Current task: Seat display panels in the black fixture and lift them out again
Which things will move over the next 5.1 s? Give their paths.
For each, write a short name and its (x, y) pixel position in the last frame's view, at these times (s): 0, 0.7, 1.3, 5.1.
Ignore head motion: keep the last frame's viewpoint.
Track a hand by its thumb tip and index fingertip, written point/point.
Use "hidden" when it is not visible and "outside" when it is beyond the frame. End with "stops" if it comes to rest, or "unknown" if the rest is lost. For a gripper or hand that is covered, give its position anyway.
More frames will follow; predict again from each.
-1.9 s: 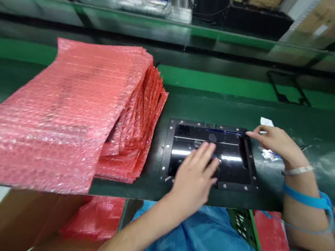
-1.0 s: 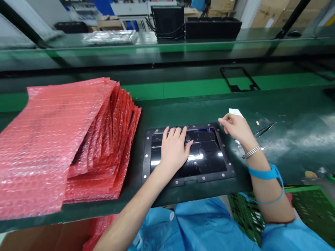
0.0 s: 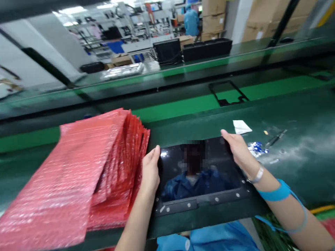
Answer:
black glossy display panel: (195, 169) (187, 142) (161, 112) (136, 117)
left hand: (162, 145)/(163, 153) (149, 148)/(156, 154) (144, 151)/(155, 148) (25, 241)/outside
right hand: (220, 131)/(227, 144) (219, 142)/(220, 149) (191, 111)/(197, 114) (236, 154)/(233, 150)

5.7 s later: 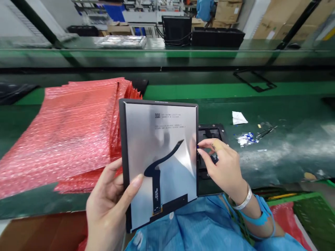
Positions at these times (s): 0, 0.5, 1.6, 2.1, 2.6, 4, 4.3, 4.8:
black glossy display panel: (160, 162) (152, 147) (218, 132) (201, 156) (201, 155) (196, 153) (195, 154) (193, 154)
left hand: (149, 174)/(132, 160) (153, 157)/(134, 143) (151, 156)/(151, 141) (163, 166)/(161, 147) (164, 167)/(165, 150) (164, 163)/(168, 156) (218, 175)/(221, 160) (226, 172)/(227, 161)
right hand: (202, 148)/(199, 148) (235, 135)/(235, 140) (235, 136)/(236, 136) unknown

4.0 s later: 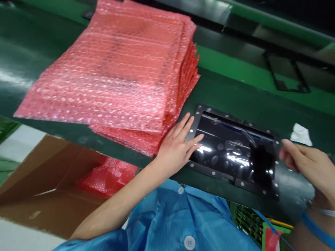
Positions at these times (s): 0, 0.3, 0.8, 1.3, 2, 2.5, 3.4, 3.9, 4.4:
black glossy display panel: (236, 150) (231, 148) (230, 147) (263, 147) (289, 140) (278, 124) outside outside outside
thin black plastic frame: (285, 72) (285, 72) (285, 72) (285, 72) (285, 72) (285, 72) (285, 72) (285, 72) (222, 22)
left hand: (199, 146)/(206, 139) (257, 186)/(268, 173) (269, 188)/(269, 174) (253, 125)/(257, 115) (231, 89)/(212, 101) (202, 80)/(204, 85) (221, 81)/(226, 95) (205, 102)/(225, 117) (220, 114)/(234, 128)
right hand: (281, 142)/(287, 158) (271, 133)/(283, 149) (260, 133)/(281, 144) (295, 125)/(284, 140) (325, 117)/(294, 134) (310, 137)/(296, 144) (334, 63)/(315, 75) (186, 0)/(184, 13) (204, 57)/(211, 55)

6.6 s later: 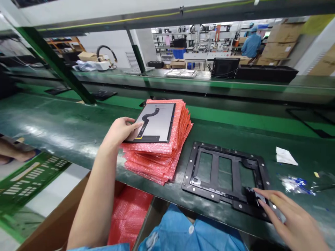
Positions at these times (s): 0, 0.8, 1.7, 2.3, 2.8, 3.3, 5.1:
black glossy display panel: hidden (191, 160) (226, 158) (269, 142) (238, 178) (230, 178) (226, 172)
right hand: (262, 203)/(253, 192) (236, 169)/(231, 168) (298, 177)/(298, 182) (295, 170)/(293, 168) (263, 174)/(268, 174) unknown

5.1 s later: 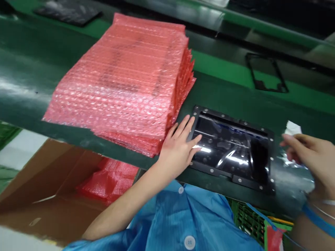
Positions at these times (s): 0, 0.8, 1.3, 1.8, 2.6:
black glossy display panel: (233, 149) (228, 144) (256, 146) (256, 150) (250, 140)
left hand: (201, 148)/(205, 140) (251, 147)/(251, 134) (240, 111)/(250, 99) (226, 99)/(211, 120) (206, 93)/(196, 101)
right hand: (282, 135)/(283, 147) (268, 126)/(277, 140) (306, 129)/(284, 140) (312, 136)/(290, 139) (286, 168)/(274, 170)

